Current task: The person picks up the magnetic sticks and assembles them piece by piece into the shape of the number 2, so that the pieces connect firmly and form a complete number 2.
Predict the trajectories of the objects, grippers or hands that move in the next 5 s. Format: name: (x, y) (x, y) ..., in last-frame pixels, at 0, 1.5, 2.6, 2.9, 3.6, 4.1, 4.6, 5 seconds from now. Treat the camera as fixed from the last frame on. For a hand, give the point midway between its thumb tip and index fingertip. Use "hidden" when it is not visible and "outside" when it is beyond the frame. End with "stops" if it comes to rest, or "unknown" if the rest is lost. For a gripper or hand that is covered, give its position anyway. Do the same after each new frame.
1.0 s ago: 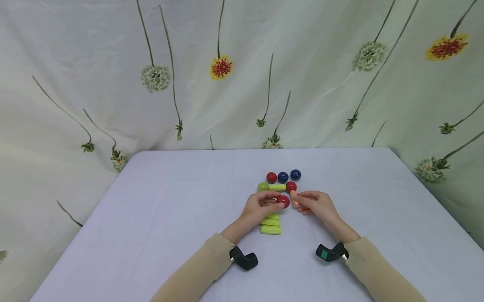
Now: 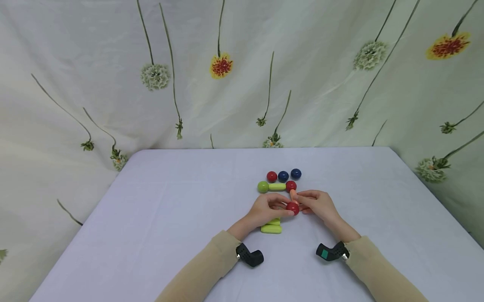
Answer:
left hand: (282, 206) (285, 211) (281, 212) (282, 215) (274, 215) (265, 217) stops

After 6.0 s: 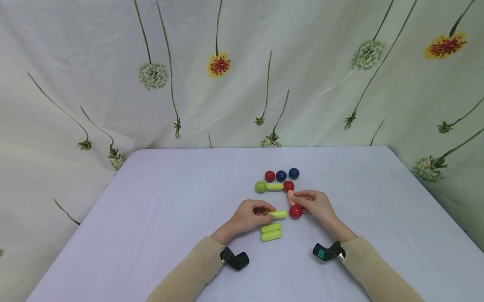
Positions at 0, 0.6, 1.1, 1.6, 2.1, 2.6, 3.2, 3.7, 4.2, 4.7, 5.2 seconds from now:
left hand: (266, 214) (266, 214) (266, 213) (267, 213) (267, 213) (267, 213) (267, 212) (266, 211) (266, 209) (254, 189) (253, 177)
right hand: (285, 197) (285, 197) (284, 197) (285, 197) (284, 197) (284, 203) (283, 210) stops

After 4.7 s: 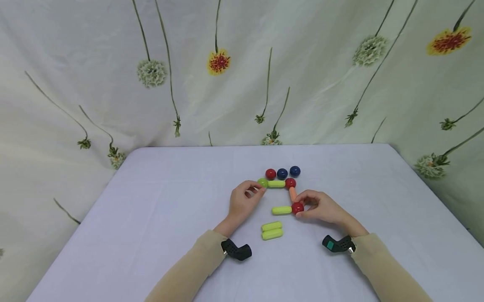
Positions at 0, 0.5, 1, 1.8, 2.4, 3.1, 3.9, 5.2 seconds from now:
left hand: (254, 188) (253, 175) (259, 171) (262, 171) (261, 171) (262, 172) (263, 172) (270, 173)

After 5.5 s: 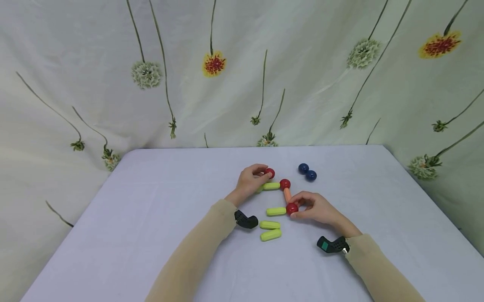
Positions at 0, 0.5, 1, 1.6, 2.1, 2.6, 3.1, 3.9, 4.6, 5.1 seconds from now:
red magnetic ball: (292, 209) (292, 207) (290, 205) (289, 203) (289, 203) (289, 203) (289, 203) (288, 202) (288, 199) (287, 198)
red magnetic ball: (269, 174) (260, 174) (258, 190) (256, 199) (257, 205) (257, 206) (258, 205) (258, 205) (259, 201) (257, 198)
lime green magnetic stick: (276, 211) (276, 210) (274, 207) (274, 205) (274, 204) (273, 204) (274, 204) (273, 204) (274, 200) (272, 199)
orange magnetic stick: (287, 195) (287, 194) (286, 192) (285, 191) (285, 190) (285, 190) (285, 190) (285, 189) (285, 186) (284, 185)
red magnetic ball: (285, 185) (285, 183) (284, 181) (283, 180) (283, 180) (283, 179) (283, 179) (284, 178) stops
lime green magnetic stick: (271, 186) (271, 185) (271, 183) (270, 181) (270, 181) (270, 181) (270, 181) (270, 179) stops
green magnetic ball: (259, 189) (258, 186) (257, 182) (257, 182) (256, 182) (256, 181) (256, 181) (256, 180) stops
left hand: (260, 171) (250, 172) (248, 188) (246, 198) (249, 205) (250, 206) (250, 206) (250, 203) (248, 200) (246, 196)
right hand: (281, 208) (280, 207) (278, 204) (278, 203) (278, 202) (278, 202) (278, 202) (278, 201) stops

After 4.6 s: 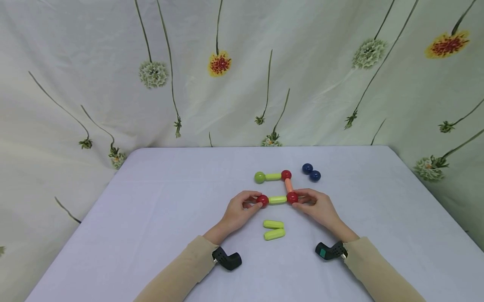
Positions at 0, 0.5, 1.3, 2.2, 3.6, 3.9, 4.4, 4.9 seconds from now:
right hand: (284, 198) (283, 198) (286, 193) (267, 208) (260, 222) (260, 223) (260, 220) (260, 214)

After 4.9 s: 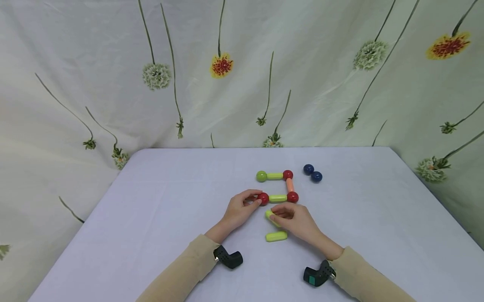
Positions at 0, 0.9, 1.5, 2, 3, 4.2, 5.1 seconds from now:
right hand: (261, 214) (261, 209) (261, 207) (260, 206) (261, 206) (258, 210) (282, 187)

